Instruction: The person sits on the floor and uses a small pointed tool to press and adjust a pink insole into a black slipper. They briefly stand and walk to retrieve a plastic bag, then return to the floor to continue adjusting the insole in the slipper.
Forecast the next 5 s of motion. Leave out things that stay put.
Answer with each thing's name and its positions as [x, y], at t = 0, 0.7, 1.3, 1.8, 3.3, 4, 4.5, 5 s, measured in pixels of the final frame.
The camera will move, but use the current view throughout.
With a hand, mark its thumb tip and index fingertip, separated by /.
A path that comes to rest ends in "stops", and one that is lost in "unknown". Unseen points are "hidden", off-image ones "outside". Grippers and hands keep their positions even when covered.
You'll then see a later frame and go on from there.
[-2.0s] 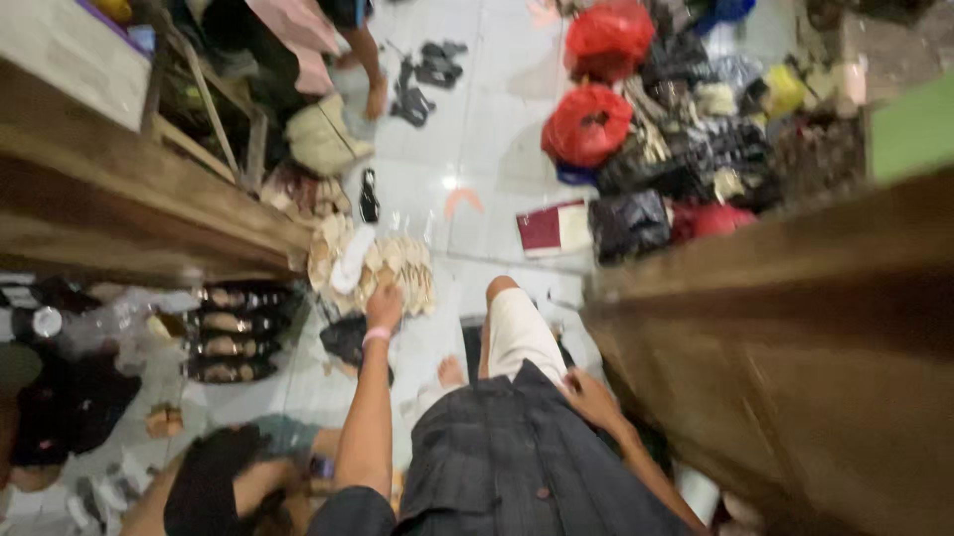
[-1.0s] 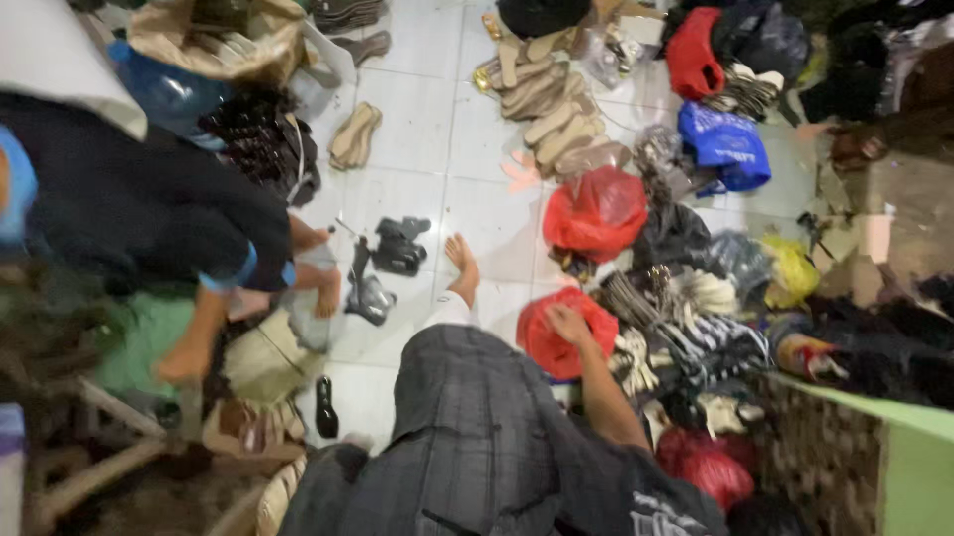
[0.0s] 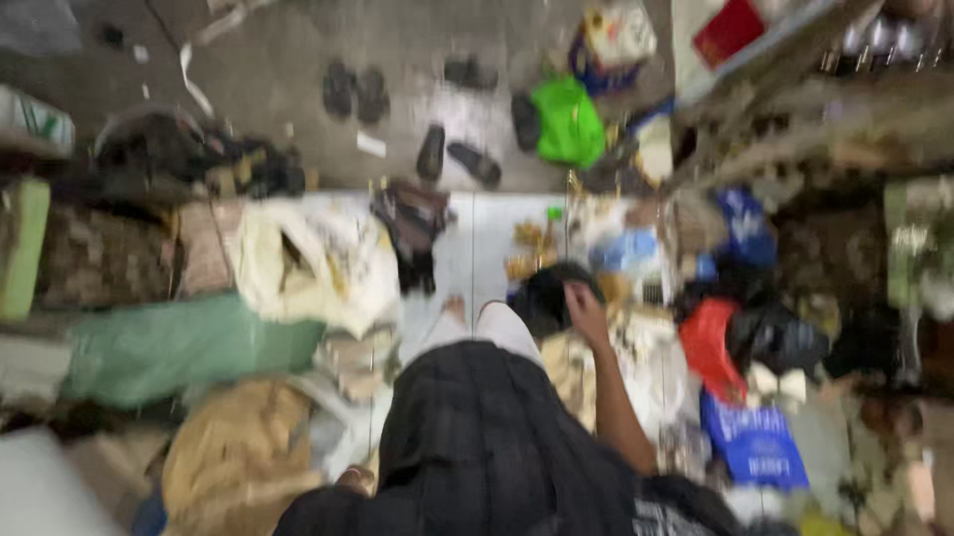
beige insole: hidden hidden hidden hidden [410, 167] [423, 185] [430, 161] hidden
bunch of brown and beige insoles: hidden hidden hidden hidden [331, 108] [333, 120] [333, 126] [389, 189]
black insole with white logo: hidden hidden hidden hidden [383, 156] [383, 156] [383, 156] [393, 172]
left hand: [383, 446]/[371, 439] [493, 113]/[481, 109] [478, 21]/[472, 18] [432, 36]/[436, 39] [481, 66]/[480, 74] [428, 176]/[412, 195] [427, 173]/[444, 188] [382, 176]/[406, 193]
right hand: [560, 292]/[561, 285] [583, 178]/[582, 180] [535, 124]/[536, 128] [472, 256]/[470, 262] outside [334, 86]/[318, 133] [325, 109]/[320, 128] [391, 173]/[380, 190]

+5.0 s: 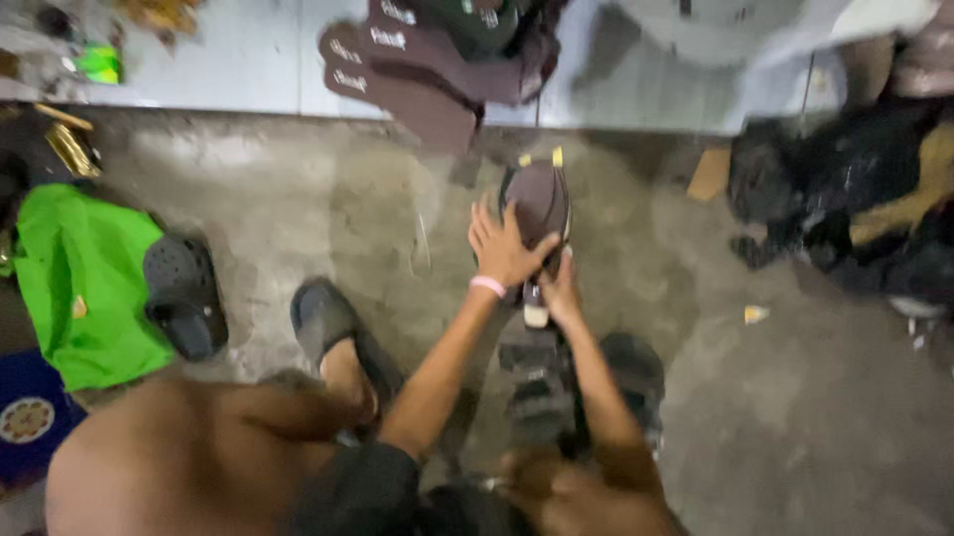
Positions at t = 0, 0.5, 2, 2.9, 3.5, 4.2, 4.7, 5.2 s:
bunch of brown and beige insoles: [538, 216] [553, 196] hidden hidden hidden hidden hidden hidden
black insole with white logo: [508, 201] [524, 213] hidden hidden hidden hidden hidden hidden
left hand: [551, 242]/[504, 203] [553, 218]/[541, 205] unknown
right hand: [538, 263]/[562, 240] [546, 200]/[561, 191] outside outside outside unknown

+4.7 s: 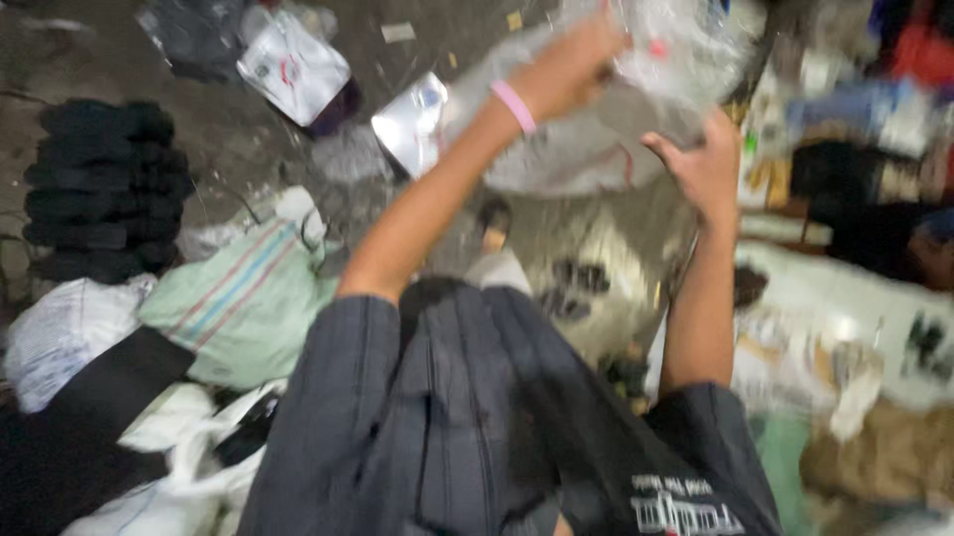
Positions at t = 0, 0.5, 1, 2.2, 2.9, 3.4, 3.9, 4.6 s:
clear plastic bag with red print: [611, 104] [503, 197] [567, 187] [754, 190] [833, 258] outside outside outside
left hand: [608, 84]/[638, 44] [490, 221]/[479, 205] [557, 201]/[560, 197] [728, 184]/[729, 176] [794, 251]/[821, 251] outside outside outside
right hand: [641, 141]/[673, 110] [530, 262]/[548, 242] [573, 231]/[597, 218] [780, 210]/[794, 205] [864, 286]/[870, 283] outside outside outside

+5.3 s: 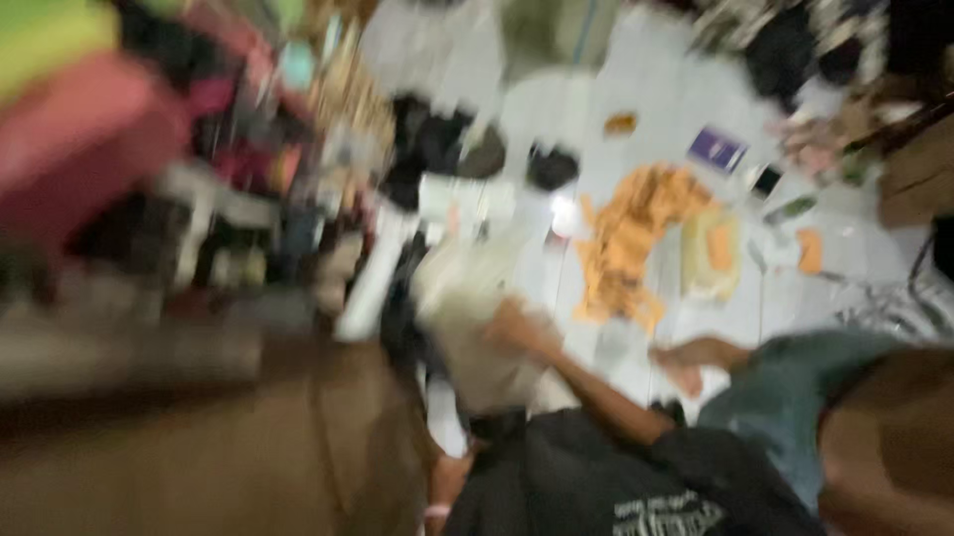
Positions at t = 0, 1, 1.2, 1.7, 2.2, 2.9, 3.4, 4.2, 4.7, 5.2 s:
clear plastic bag with red print: [477, 320] [486, 42] [480, 4] outside outside outside outside hidden hidden hidden
left hand: [477, 430]/[459, 406] [503, 86]/[480, 45] [498, 35]/[493, 26] outside outside outside outside outside outside outside
right hand: [474, 338]/[473, 320] [500, 47]/[502, 39] outside/[485, 2] outside outside outside outside outside outside outside

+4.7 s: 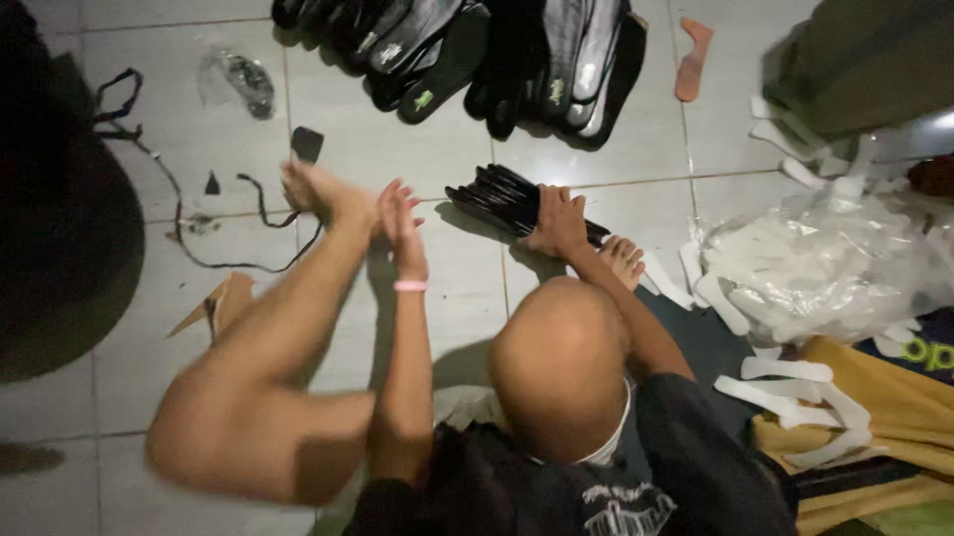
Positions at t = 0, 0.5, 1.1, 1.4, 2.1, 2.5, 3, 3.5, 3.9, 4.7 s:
stack of black slipper soles: [514, 208] [542, 205] [499, 197] [477, 226] [470, 237] [474, 232] [463, 230] [453, 231] [475, 223] [480, 224]
pink insole piece: [692, 60] [692, 60] [692, 60] [692, 60] [692, 60] hidden hidden hidden [627, 122] [483, 255]
left hand: [396, 182]/[396, 165] [574, 223]/[561, 168] [439, 228]/[455, 224] [470, 226]/[476, 219] [456, 232]/[461, 235] [479, 271]/[425, 242] [471, 274]/[425, 244] [458, 275]/[403, 252] [493, 275]/[444, 228] [488, 321]/[476, 255]
right hand: [508, 243]/[530, 167] [494, 221]/[497, 184] [499, 237]/[517, 190] [483, 263]/[490, 217] [651, 143]/[647, 121] [682, 61]/[692, 46] [706, 71]/[710, 61] [726, 62]/[724, 55] [660, 156]/[637, 147] [510, 290]/[518, 272]

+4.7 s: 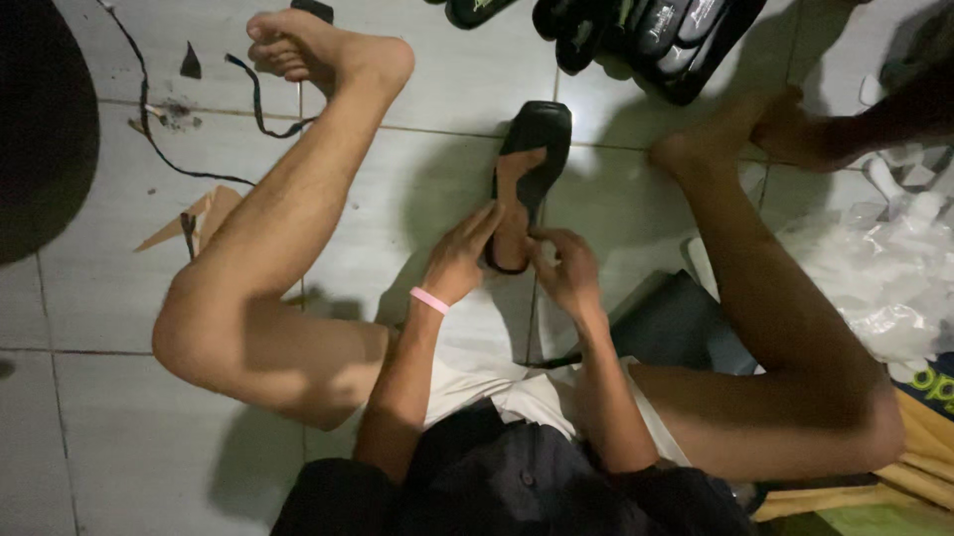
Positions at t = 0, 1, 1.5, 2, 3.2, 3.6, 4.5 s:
pink insole piece: [511, 205] [513, 210] [516, 206] [518, 209] [508, 189] [479, 171] [511, 204]
small pointed tool: hidden hidden hidden [586, 209] [591, 212] [598, 211] [560, 226]
left hand: [500, 275]/[502, 202] [478, 273]/[487, 218] [491, 260]/[496, 223] [502, 244]/[520, 182] [523, 225]/[501, 189] [494, 215]/[468, 174] [497, 282]/[504, 222]
right hand: [528, 245]/[540, 226] [502, 274]/[516, 220] [513, 272]/[529, 213] [607, 209]/[591, 204] [621, 231]/[609, 220] [628, 228]/[611, 222] [510, 272]/[524, 219]

